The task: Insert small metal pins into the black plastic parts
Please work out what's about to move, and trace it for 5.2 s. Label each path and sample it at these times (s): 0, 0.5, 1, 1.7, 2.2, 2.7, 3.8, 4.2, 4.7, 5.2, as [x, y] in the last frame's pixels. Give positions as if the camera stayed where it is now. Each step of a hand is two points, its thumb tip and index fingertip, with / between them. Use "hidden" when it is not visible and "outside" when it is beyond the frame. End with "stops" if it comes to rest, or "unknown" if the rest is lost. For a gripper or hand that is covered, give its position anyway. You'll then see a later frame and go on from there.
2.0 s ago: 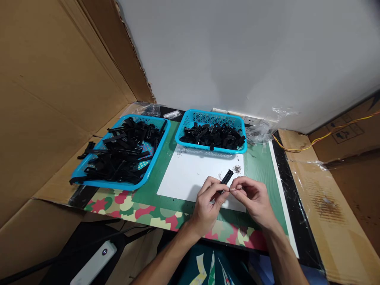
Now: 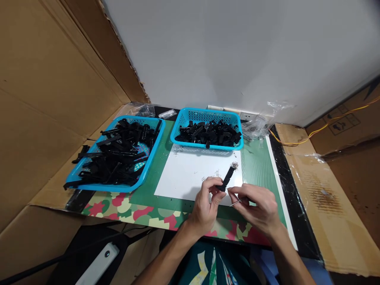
black plastic strip part: [227, 179] [227, 183] [225, 181] [238, 189] [238, 188] [235, 192] [207, 131] hidden hidden hidden
thin metal needle tool: [235, 203] [233, 207] [233, 202] [240, 197] [248, 182] [244, 178] [256, 179] [246, 170] [239, 171] [242, 170]
left hand: [221, 193]/[220, 184] [219, 195]/[218, 190] [217, 194]/[216, 191] [234, 197]/[236, 189] [233, 195]/[236, 190] [233, 195]/[235, 194] [214, 130]/[213, 127] [177, 129]/[181, 129] [112, 163]/[109, 164] [108, 161]/[106, 164]
right hand: [233, 193]/[228, 197] [230, 197]/[226, 199] [229, 197]/[227, 203] [243, 194]/[236, 196] [247, 184]/[241, 182] [238, 183]/[236, 188] [251, 183]/[247, 182] [248, 168]/[242, 171] [237, 172]/[237, 174] [240, 171]/[238, 173]

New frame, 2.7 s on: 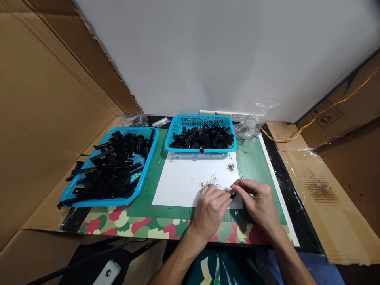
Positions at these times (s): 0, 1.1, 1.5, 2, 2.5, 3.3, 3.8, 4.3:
black plastic strip part: [233, 194] [200, 136] hidden hidden hidden hidden hidden hidden
black plastic strip part: hidden hidden hidden hidden hidden [71, 173] [100, 175] [127, 175]
thin metal needle tool: [240, 180] [252, 179] [242, 171] [236, 173] [238, 171] [236, 169] hidden hidden
left hand: [231, 197]/[233, 197] [207, 135]/[205, 132] [170, 138]/[174, 137] [108, 177]/[105, 179] [104, 175]/[102, 179] [57, 171]/[67, 161] [99, 169]/[107, 165] [127, 164]/[131, 156]
right hand: [234, 185]/[233, 190] [247, 184]/[244, 183] [244, 169]/[238, 172] [234, 174]/[234, 176] [236, 172]/[235, 174] [234, 170]/[234, 173] [236, 168]/[237, 172] [237, 165]/[238, 170]

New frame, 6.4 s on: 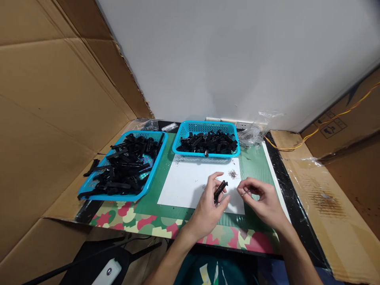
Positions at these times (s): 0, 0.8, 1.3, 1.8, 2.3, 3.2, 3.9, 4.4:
black plastic strip part: [220, 189] [231, 191] [233, 195] stops
thin metal needle tool: [244, 193] [257, 189] [246, 194] [246, 194] [244, 194] [244, 195] [247, 190] [245, 193]
left hand: [230, 194]/[227, 181] [235, 196]/[235, 191] [236, 199]/[236, 195] [235, 197]/[235, 198] [235, 197]/[235, 199] [234, 197]/[234, 201] [234, 197]/[235, 198] [235, 198]/[235, 197]
right hand: [239, 190]/[239, 194] [248, 186]/[248, 189] [245, 194]/[245, 197] [242, 193]/[241, 195] [243, 194]/[241, 197] [243, 194]/[239, 196] [249, 188]/[243, 187] [245, 184]/[249, 187]

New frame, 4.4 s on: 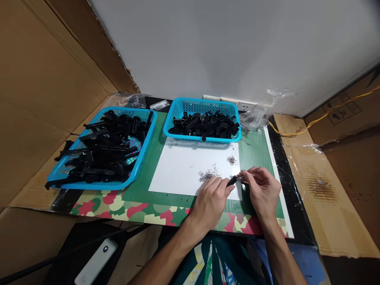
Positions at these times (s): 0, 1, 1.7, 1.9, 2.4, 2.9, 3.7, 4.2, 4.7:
right hand: [243, 172]/[247, 175] [248, 170]/[249, 173] [239, 180]/[239, 183] [238, 180]/[239, 183] [238, 180]/[238, 184] [238, 180]/[239, 184] [249, 178]/[243, 176] [247, 174]/[246, 176] [244, 174]/[243, 178]

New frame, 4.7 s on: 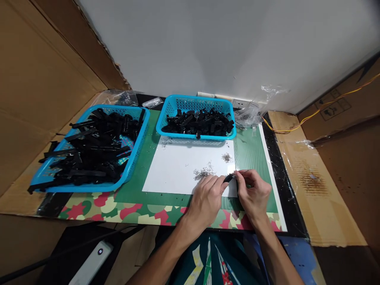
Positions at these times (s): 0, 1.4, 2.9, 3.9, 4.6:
black plastic strip part: [228, 179] [199, 163] [209, 167] [214, 173] [219, 176]
thin metal needle tool: hidden [219, 171] [226, 183] [226, 196] [224, 199]
left hand: [226, 183]/[227, 184] [203, 176]/[209, 177] [212, 181]/[215, 185] [212, 187]/[207, 167] [215, 191]/[217, 168]
right hand: [238, 172]/[237, 176] [218, 172]/[215, 174] [223, 183]/[217, 182] [226, 188]/[219, 191] [221, 191]/[218, 195]

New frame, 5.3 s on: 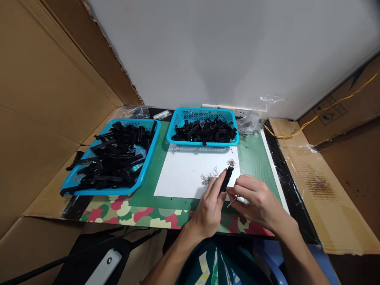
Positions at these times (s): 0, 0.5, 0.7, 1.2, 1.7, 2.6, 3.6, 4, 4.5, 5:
black plastic strip part: [226, 180] [230, 181] [229, 179] [237, 184] [234, 187] [230, 191] [233, 189] [202, 138] [214, 126] hidden
thin metal needle tool: [232, 202] [234, 205] [232, 202] [237, 195] [237, 192] [241, 174] [248, 177] [245, 174] [248, 172] [237, 166]
left hand: [224, 194]/[225, 170] [226, 197]/[228, 173] [224, 195]/[226, 172] [233, 193]/[233, 179] [231, 191]/[232, 188] [231, 191]/[234, 187] [231, 191]/[235, 189] [208, 142]/[207, 139] [219, 125]/[219, 126] [105, 162]/[109, 158]
right hand: [232, 192]/[231, 201] [230, 197]/[233, 205] [230, 195]/[230, 202] [242, 189]/[234, 193] [240, 188]/[234, 189] [237, 179]/[235, 183] [245, 180]/[241, 183] [242, 180]/[237, 180] [248, 174]/[240, 174] [236, 167]/[236, 170]

